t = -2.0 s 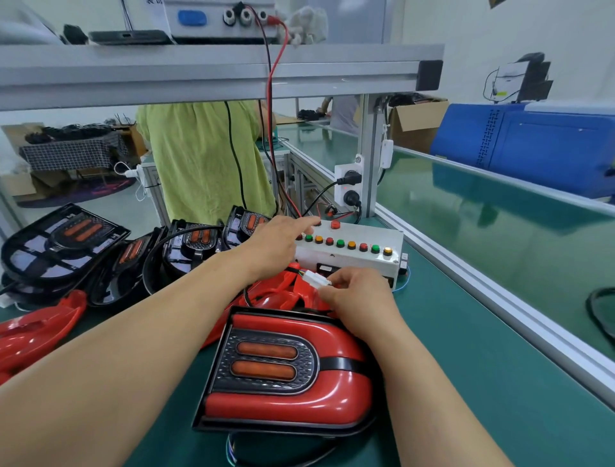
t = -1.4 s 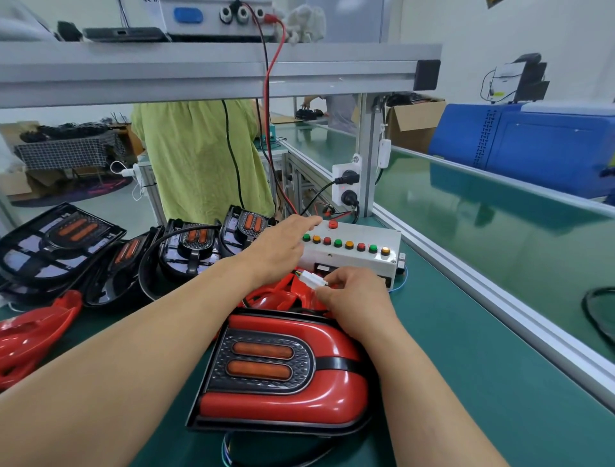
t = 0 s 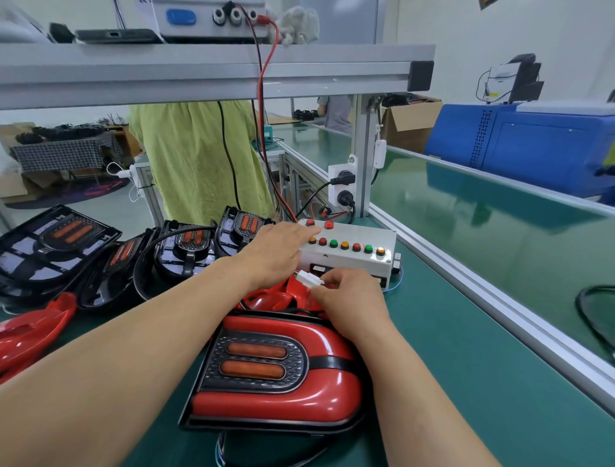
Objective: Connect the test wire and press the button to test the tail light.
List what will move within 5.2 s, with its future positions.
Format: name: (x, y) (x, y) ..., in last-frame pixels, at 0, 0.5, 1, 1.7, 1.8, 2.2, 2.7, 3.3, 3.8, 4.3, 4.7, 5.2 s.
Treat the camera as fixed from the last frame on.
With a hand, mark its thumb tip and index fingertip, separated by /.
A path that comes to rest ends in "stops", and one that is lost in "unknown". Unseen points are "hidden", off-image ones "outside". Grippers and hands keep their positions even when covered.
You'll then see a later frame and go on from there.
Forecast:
test wire with white connector: (315, 282) (315, 281) (316, 282) (317, 283) (317, 284) (315, 283) (315, 284) (314, 284) (306, 272) (288, 273) (283, 283) (286, 283)
left hand: (294, 246)/(317, 224) (309, 245)/(324, 228) (327, 233)/(339, 216) (310, 249)/(349, 229) (311, 250)/(350, 226) (300, 252)/(344, 225) (327, 269)/(371, 240) (323, 263)/(370, 241) (305, 268)/(309, 265) (280, 276)/(286, 271) (273, 284)/(278, 284) (272, 285)/(276, 291)
right hand: (313, 289)/(313, 290) (314, 291)/(312, 293) (316, 291)/(317, 297) (316, 289)/(317, 291) (317, 289)/(316, 296) (317, 290)/(319, 299) (314, 284)/(318, 292) (315, 286)/(316, 292) (302, 277)/(296, 272) (287, 279)/(281, 264) (281, 285)/(275, 273) (289, 289)/(281, 278)

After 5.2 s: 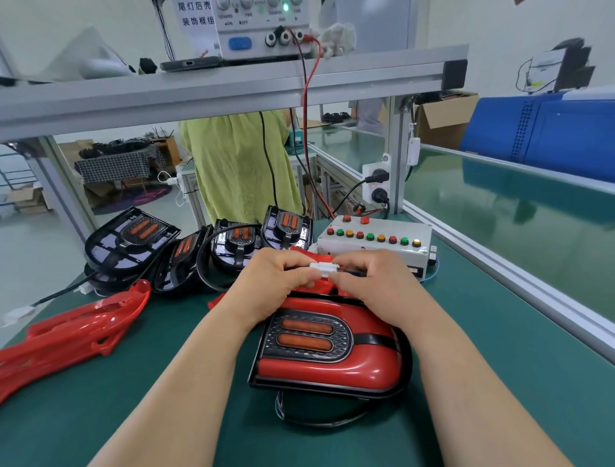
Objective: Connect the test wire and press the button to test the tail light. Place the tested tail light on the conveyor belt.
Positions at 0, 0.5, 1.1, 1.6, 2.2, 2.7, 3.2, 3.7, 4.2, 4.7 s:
red and black tail light: (327, 344) (327, 344) (330, 344) (300, 260) (361, 201) (371, 174) (599, 110) outside outside outside
test wire with white connector: (331, 269) (342, 281) (357, 282) (418, 266) (449, 287) (443, 291) (436, 295) (430, 299) stops
left hand: (318, 271)/(321, 276) (283, 275)/(292, 265) (275, 317)/(256, 300) (240, 285)/(224, 270) (300, 253)/(295, 240) (293, 230)/(287, 212) (490, 174)/(460, 151) outside outside outside
right hand: (333, 274)/(326, 265) (343, 279)/(340, 279) (372, 290)/(360, 283) (408, 314)/(412, 292) (414, 312)/(423, 302) (480, 293)/(479, 205) outside unknown

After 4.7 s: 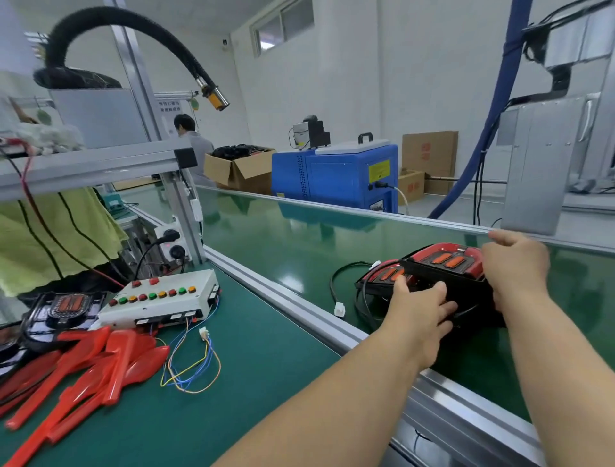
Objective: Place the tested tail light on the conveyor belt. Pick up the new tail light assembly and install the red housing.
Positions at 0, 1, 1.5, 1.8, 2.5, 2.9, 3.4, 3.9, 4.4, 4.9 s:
black tail light assembly with cable: (65, 313) (65, 313) (65, 313) (65, 313) (65, 313) (15, 320) outside (59, 370) (72, 373) (66, 379)
left hand: (440, 283)/(410, 274) (94, 305)/(111, 289) outside outside (26, 338)/(27, 342) outside outside outside outside outside
right hand: (487, 250)/(489, 228) (109, 296)/(98, 278) outside (17, 389)/outside (43, 369)/(34, 341) (46, 366)/(43, 344) (0, 345)/(16, 349) (77, 319)/(38, 329) (76, 319)/(34, 334) (81, 320)/(33, 341)

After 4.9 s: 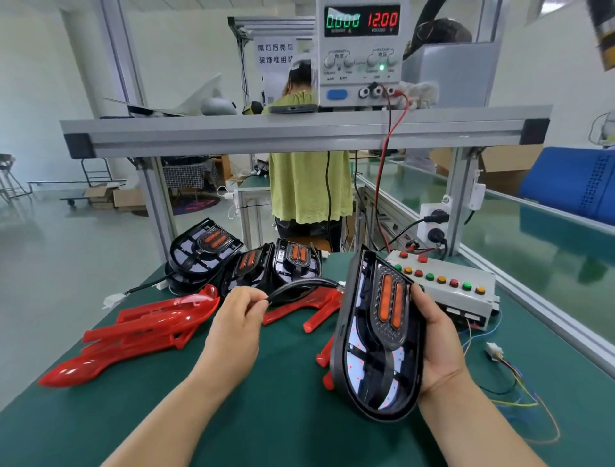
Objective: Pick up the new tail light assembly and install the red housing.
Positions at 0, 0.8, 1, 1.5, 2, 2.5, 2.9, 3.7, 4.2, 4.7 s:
black tail light assembly with cable: (380, 330) (365, 326) (364, 372) (354, 421) (323, 393) (331, 409) (343, 402) (343, 391) (350, 394) (352, 404)
curved red housing piece: hidden hidden hidden hidden hidden (347, 314) (347, 314) (347, 314) (347, 314) (363, 315)
left hand: (262, 299)/(271, 304) (286, 296)/(279, 268) (273, 282)/(286, 264) (346, 378)/(351, 309) (300, 355)/(305, 320) (302, 364)/(289, 327) (280, 353)/(263, 368) (236, 338)/(263, 328) (338, 290)/(334, 299) (345, 332)/(338, 334)
right hand: (407, 282)/(375, 285) (397, 273)/(368, 277) (363, 293)/(334, 306) (321, 336)/(311, 360) (336, 308)/(330, 319) (351, 377)/(338, 370) (362, 370)/(351, 370) (371, 364)/(351, 354) (374, 369)/(351, 354) (374, 378)/(349, 359)

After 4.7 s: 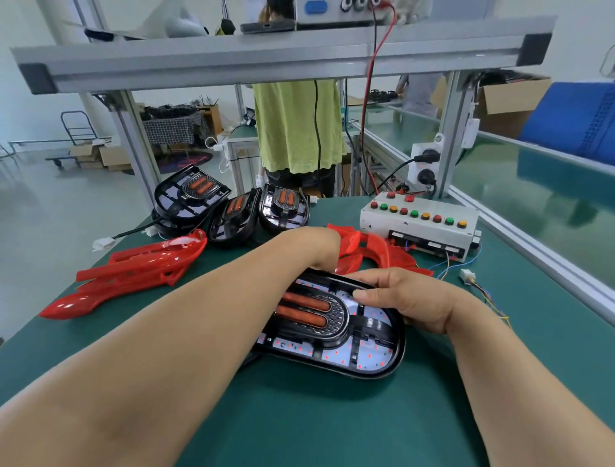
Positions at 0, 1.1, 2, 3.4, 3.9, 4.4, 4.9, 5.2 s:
black tail light assembly with cable: (329, 322) (305, 287) (320, 288) (321, 278) stops
curved red housing piece: (344, 248) (204, 197) (319, 281) (334, 298) (334, 296) (332, 298) stops
left hand: (329, 267)/(322, 269) (208, 193)/(210, 185) (327, 305)/(337, 246) (320, 322)/(329, 290) (315, 311)/(332, 287) (320, 311)/(334, 287) (318, 308)/(332, 287) (321, 313)/(334, 291)
right hand: (351, 301)/(329, 287) (350, 264)/(339, 260) (359, 246)/(336, 260) (358, 250)/(339, 257) (363, 241)/(338, 254) (343, 279)/(331, 255) (341, 279)/(332, 258) (338, 284)/(334, 259)

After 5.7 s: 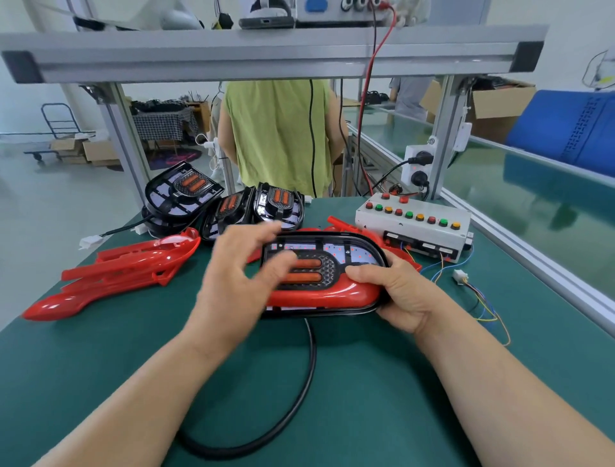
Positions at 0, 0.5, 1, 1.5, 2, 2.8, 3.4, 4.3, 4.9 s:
black tail light assembly with cable: (322, 272) (327, 268) (323, 271) (322, 271) (322, 271) (323, 278) (319, 285) stops
curved red housing piece: (324, 296) (325, 289) (322, 293) (322, 295) (323, 292) (326, 299) (321, 304) stops
curved red housing piece: (139, 256) (139, 256) (139, 256) (139, 256) (139, 256) (160, 252) (306, 237) (315, 245) (321, 250)
left hand: (297, 255)/(287, 228) (284, 277)/(299, 296) (282, 292)/(296, 297) (281, 292)/(290, 299) (273, 272)/(268, 294) (188, 252)/(193, 247) (304, 229)/(324, 213) (282, 253)/(293, 231) (281, 253)/(293, 241)
right hand: (345, 280)/(338, 253) (350, 275)/(343, 247) (346, 279)/(342, 248) (344, 279)/(340, 247) (362, 239)/(339, 246) (366, 235)/(338, 242) (361, 234)/(333, 247) (359, 235)/(334, 249) (371, 238)/(347, 250)

